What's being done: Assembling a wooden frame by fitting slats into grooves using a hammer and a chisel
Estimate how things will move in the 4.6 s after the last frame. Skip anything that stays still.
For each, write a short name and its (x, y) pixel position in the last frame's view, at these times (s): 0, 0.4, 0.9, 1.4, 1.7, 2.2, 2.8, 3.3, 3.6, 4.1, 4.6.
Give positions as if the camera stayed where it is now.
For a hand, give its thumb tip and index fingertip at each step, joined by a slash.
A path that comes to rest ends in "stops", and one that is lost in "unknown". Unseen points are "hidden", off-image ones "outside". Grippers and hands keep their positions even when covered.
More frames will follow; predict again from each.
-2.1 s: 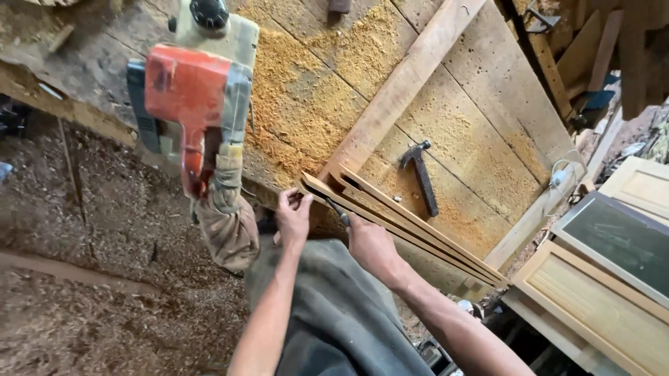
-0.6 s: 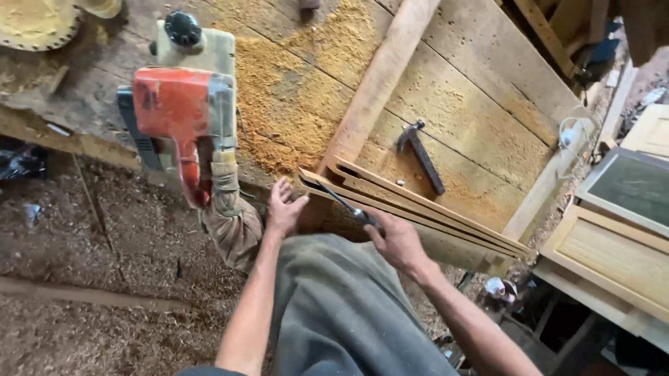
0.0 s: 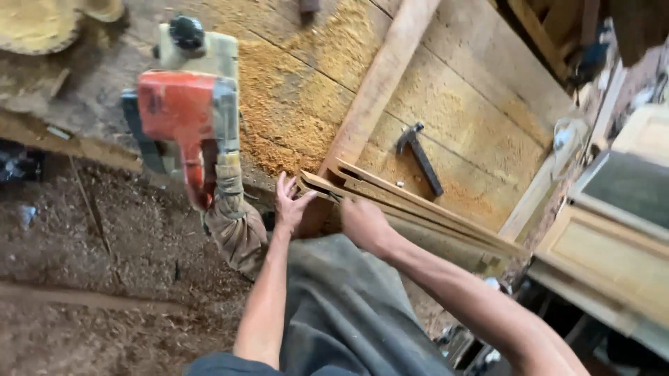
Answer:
metal chisel: (337, 200) (350, 203) (352, 204) (351, 204) (330, 208) (410, 244) (478, 282) (397, 145) (423, 131) (590, 247) (537, 256)
claw hammer: (421, 158) (421, 158) (421, 158) (421, 158) (421, 158) (421, 158) (421, 158) (421, 158) (418, 160) (532, 253) (551, 307)
left hand: (315, 192)/(282, 173) (314, 193)/(277, 174) (310, 196)/(272, 175) (310, 195)/(271, 173) (302, 201)/(263, 177) (350, 221)/(348, 201) (475, 258)/(474, 254) (411, 157)/(393, 157) (429, 152)/(414, 146) (576, 271)/(575, 257) (533, 263)/(534, 263)
right hand: (345, 216)/(345, 213) (358, 219)/(350, 202) (352, 213)/(352, 203) (353, 214)/(359, 212) (337, 219)/(343, 218) (411, 260)/(411, 252) (495, 301)/(474, 289) (423, 332)/(419, 330) (463, 294)/(455, 291) (526, 275)/(517, 266) (551, 308)/(546, 307)

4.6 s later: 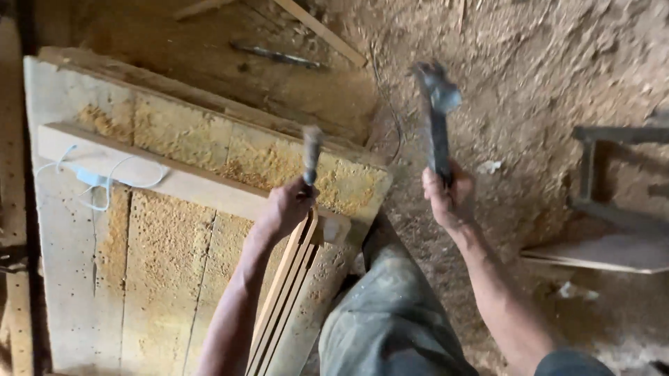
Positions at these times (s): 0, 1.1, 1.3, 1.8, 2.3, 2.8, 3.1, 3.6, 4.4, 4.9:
metal chisel: (310, 167) (326, 172) (325, 174) (325, 191) (325, 195) (332, 189) (329, 193) (326, 198) (319, 206) (319, 212)
claw hammer: (439, 136) (411, 164) (451, 112) (414, 160) (391, 181) (473, 154) (398, 192) (426, 161) (370, 215) (328, 175)
left hand: (314, 204)/(315, 195) (316, 203)/(318, 197) (316, 202)/(321, 196) (311, 207)/(316, 204) (314, 212)/(318, 206) (324, 204)/(328, 191) (318, 211)/(321, 199) (320, 218)/(323, 199) (325, 223)/(318, 213) (321, 234)/(308, 212)
right hand: (424, 173)/(423, 174) (410, 182)/(414, 153) (444, 139)/(458, 102) (420, 186)/(420, 150) (400, 212)/(402, 181) (430, 197)/(436, 175) (393, 219)/(396, 197) (429, 185)/(452, 152) (366, 224)/(360, 199) (331, 191)/(318, 177)

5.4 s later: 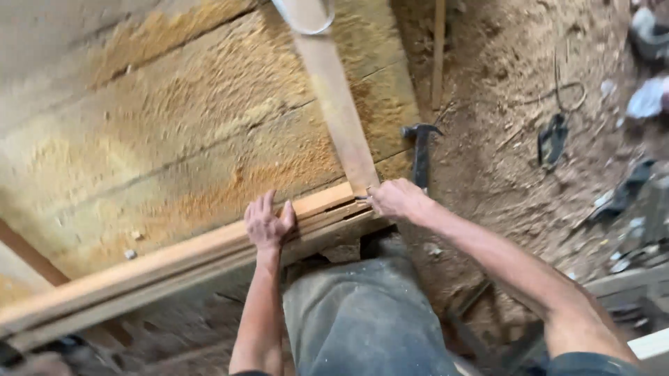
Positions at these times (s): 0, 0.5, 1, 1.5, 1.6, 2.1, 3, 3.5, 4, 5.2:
metal chisel: (368, 197) (371, 193) (415, 160) (426, 153) (426, 149) (426, 156) (420, 161) (505, 150) (438, 244) (423, 231)
long grooved wooden rail: (178, 256) (212, 248) (225, 232) (233, 231) (230, 227) (230, 225) (222, 223) (233, 214) (237, 205) (245, 225)
left hand: (289, 207)/(275, 195) (305, 220)/(290, 200) (307, 212)/(310, 188) (318, 203)/(315, 183) (319, 205)/(315, 182) (319, 203)/(314, 184) (315, 202)/(313, 182) (307, 188)/(288, 161) (265, 222)/(267, 188) (327, 234)/(339, 204)
right hand: (370, 203)/(372, 199) (364, 192)/(381, 195) (390, 172)/(405, 169) (404, 159)/(414, 158) (407, 160)/(418, 160) (417, 165)/(431, 170) (400, 166)/(411, 171) (497, 172)/(496, 182) (434, 242)/(430, 249) (437, 254)/(434, 246)

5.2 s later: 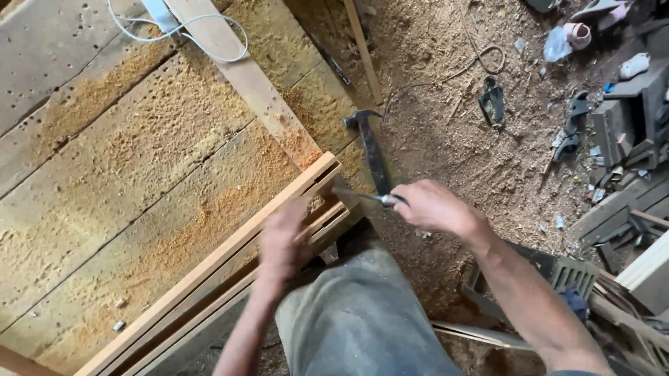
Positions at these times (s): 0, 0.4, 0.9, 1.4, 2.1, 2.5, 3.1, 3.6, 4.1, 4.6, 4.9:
metal chisel: (382, 200) (302, 116) (344, 136) (347, 136) (348, 141) (348, 155) (348, 148) (350, 157) (360, 147) (365, 141) (353, 152)
claw hammer: (372, 153) (372, 153) (384, 156) (437, 158) (486, 101) (444, 133) (463, 124) (477, 115) (438, 149) (459, 137) (455, 139)
left hand: (301, 235)/(302, 202) (323, 162)/(322, 154) (341, 153)/(338, 152) (338, 155)/(339, 157) (337, 157)/(336, 162) (340, 162)/(333, 166) (337, 161)/(336, 165) (336, 165)/(335, 168) (357, 156)/(360, 151) (358, 151)/(361, 145) (349, 160)/(349, 153)
right hand: (398, 215)/(397, 211) (413, 125)/(421, 112) (382, 174)/(386, 165) (434, 163)/(436, 145) (482, 103)/(490, 83) (445, 136)/(438, 119) (458, 127)/(461, 107) (469, 122)/(474, 103) (432, 164)/(436, 138) (455, 143)/(457, 122) (447, 150)/(452, 125)

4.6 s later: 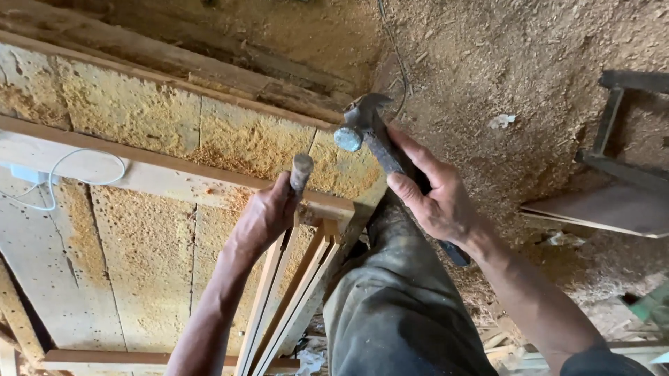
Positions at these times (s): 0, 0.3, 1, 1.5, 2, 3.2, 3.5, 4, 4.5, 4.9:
metal chisel: (299, 178) (294, 194) (299, 269) (297, 275) (268, 338) (303, 265) (312, 291) (389, 313) (348, 250) (346, 238)
claw hammer: (395, 167) (388, 172) outside outside (429, 247) (396, 201) (327, 181) (333, 193) stops
left hand: (295, 200)/(295, 189) (293, 209)/(288, 202) (299, 248)/(293, 237) (300, 246)/(292, 241) (291, 288)/(286, 294) (320, 297)/(310, 281) (309, 321)/(309, 307) (297, 311)/(280, 307) (293, 299)/(273, 314) (291, 294)/(271, 313)
right hand: (392, 177)/(388, 132) (385, 191)/(379, 145) outside outside (409, 273)/(417, 237) (382, 205)/(384, 176) (316, 210)/(309, 191) (397, 329)/(391, 302) (362, 257)/(361, 247) (365, 247)/(361, 234)

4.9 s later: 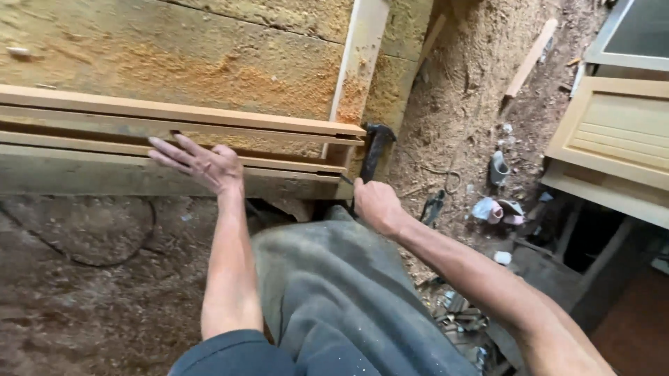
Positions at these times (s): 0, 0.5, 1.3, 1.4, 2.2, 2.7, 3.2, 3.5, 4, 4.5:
metal chisel: (353, 183) (355, 178) (366, 180) (364, 176) (377, 186) (366, 179) (372, 194) (369, 183) (358, 172) (375, 179)
right hand: (361, 199)/(364, 192) (368, 195)/(367, 186) (369, 188)/(363, 176) (366, 182)/(363, 171) (360, 186)/(365, 186) (357, 178)/(368, 183) (368, 194)/(375, 197) (373, 194)/(374, 191) (361, 187)/(369, 191) (362, 181)/(368, 183)

